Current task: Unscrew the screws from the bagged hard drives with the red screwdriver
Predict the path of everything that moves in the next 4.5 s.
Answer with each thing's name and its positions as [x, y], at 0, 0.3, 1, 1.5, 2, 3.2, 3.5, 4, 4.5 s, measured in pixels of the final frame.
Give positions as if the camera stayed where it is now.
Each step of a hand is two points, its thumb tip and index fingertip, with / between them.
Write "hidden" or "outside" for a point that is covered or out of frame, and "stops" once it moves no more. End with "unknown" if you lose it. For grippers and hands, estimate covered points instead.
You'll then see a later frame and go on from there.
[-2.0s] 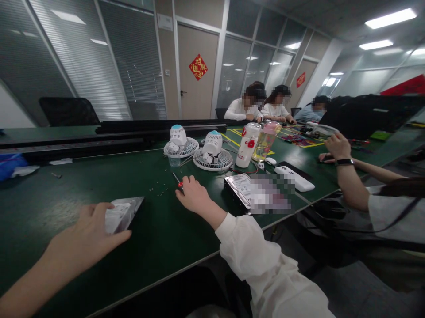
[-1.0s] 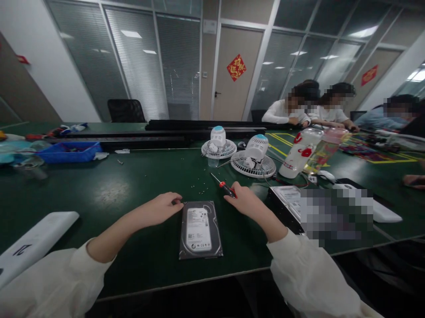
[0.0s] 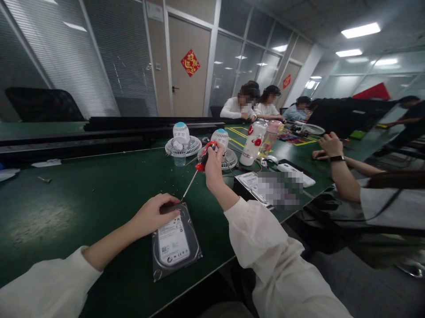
red and black screwdriver: [201, 166] [201, 169] [195, 175] [194, 175] [195, 174] [189, 174] [187, 174] [192, 175] [195, 175]
right hand: [209, 147]/[206, 138] [197, 150]/[207, 144] [192, 158]/[202, 139] [191, 159]/[202, 139] [192, 158]/[203, 140] [181, 151]/[185, 150] [171, 153]/[185, 156] [180, 156]/[189, 158] [187, 156]/[198, 158]

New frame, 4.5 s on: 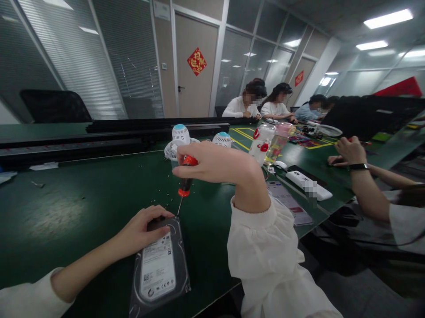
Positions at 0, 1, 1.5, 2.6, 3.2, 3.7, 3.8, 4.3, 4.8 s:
red and black screwdriver: [184, 190] [180, 187] [181, 188] [179, 188] stops
right hand: [174, 168]/[189, 170] [171, 167]/[181, 162] [173, 164]/[183, 161] [176, 175]/[173, 163] [171, 172]/[170, 164] [170, 170]/[167, 160] [174, 171]/[166, 159] [165, 167]/[166, 163] [170, 168]/[159, 166]

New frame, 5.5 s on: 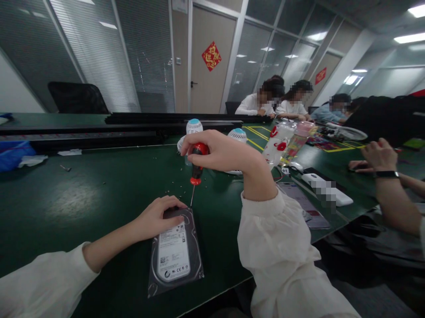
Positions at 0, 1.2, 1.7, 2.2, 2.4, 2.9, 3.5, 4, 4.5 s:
right hand: [190, 160]/[182, 158] [187, 162]/[184, 159] [194, 167]/[183, 157] [193, 166]/[187, 157] [190, 161]/[186, 155] [194, 163]/[185, 152] [192, 161]/[187, 151] [190, 163]/[187, 154] [194, 164]/[186, 155]

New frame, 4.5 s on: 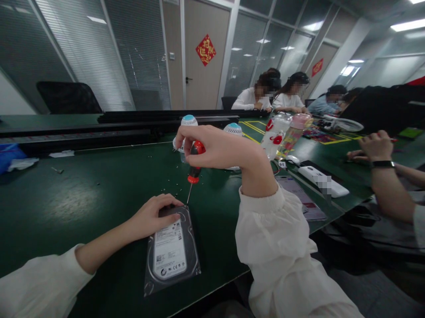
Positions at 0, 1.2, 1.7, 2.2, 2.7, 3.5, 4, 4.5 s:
right hand: [187, 160]/[178, 151] [185, 161]/[176, 148] [179, 158]/[176, 147] [186, 157]/[175, 149] [181, 157]/[173, 150] stops

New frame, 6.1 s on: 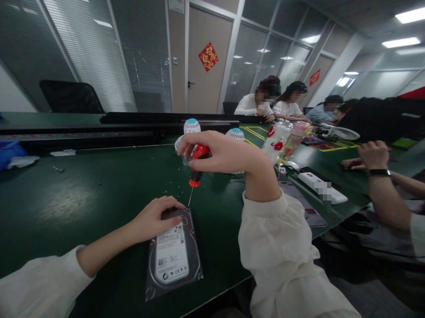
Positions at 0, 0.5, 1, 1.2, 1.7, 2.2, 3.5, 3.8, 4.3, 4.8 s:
hard drive in anti-static bag: [173, 252] [176, 248] [178, 247] [168, 251] [158, 252] [158, 252] [158, 256] [156, 257] [162, 256] [162, 254]
red and black screwdriver: [195, 180] [194, 179] [190, 180] [184, 183] [166, 184] [169, 181] [171, 182] stops
left hand: [182, 217]/[186, 212] [182, 216]/[185, 210] [181, 217]/[187, 209] [176, 220]/[183, 212] [162, 220]/[169, 210] [161, 216]/[167, 211] [164, 213]/[171, 213] stops
right hand: [190, 164]/[179, 157] [183, 161]/[183, 157] [177, 164]/[179, 158] [173, 166]/[175, 161] [165, 170]/[153, 159] [166, 164]/[164, 155] [172, 169]/[162, 156] [174, 169]/[164, 157] [170, 167]/[166, 160] [172, 168]/[165, 162]

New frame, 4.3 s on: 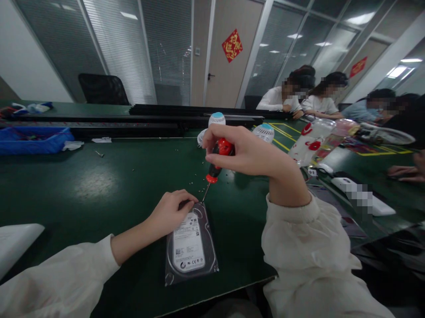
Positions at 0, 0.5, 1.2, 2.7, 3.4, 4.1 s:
red and black screwdriver: [212, 176] [212, 177] [213, 176] [212, 176] [214, 175] [227, 166]
right hand: [210, 160]/[208, 153] [213, 161]/[206, 154] [216, 160]/[207, 154] [211, 158]/[205, 156] [207, 156]/[205, 152] [234, 149]/[226, 145]

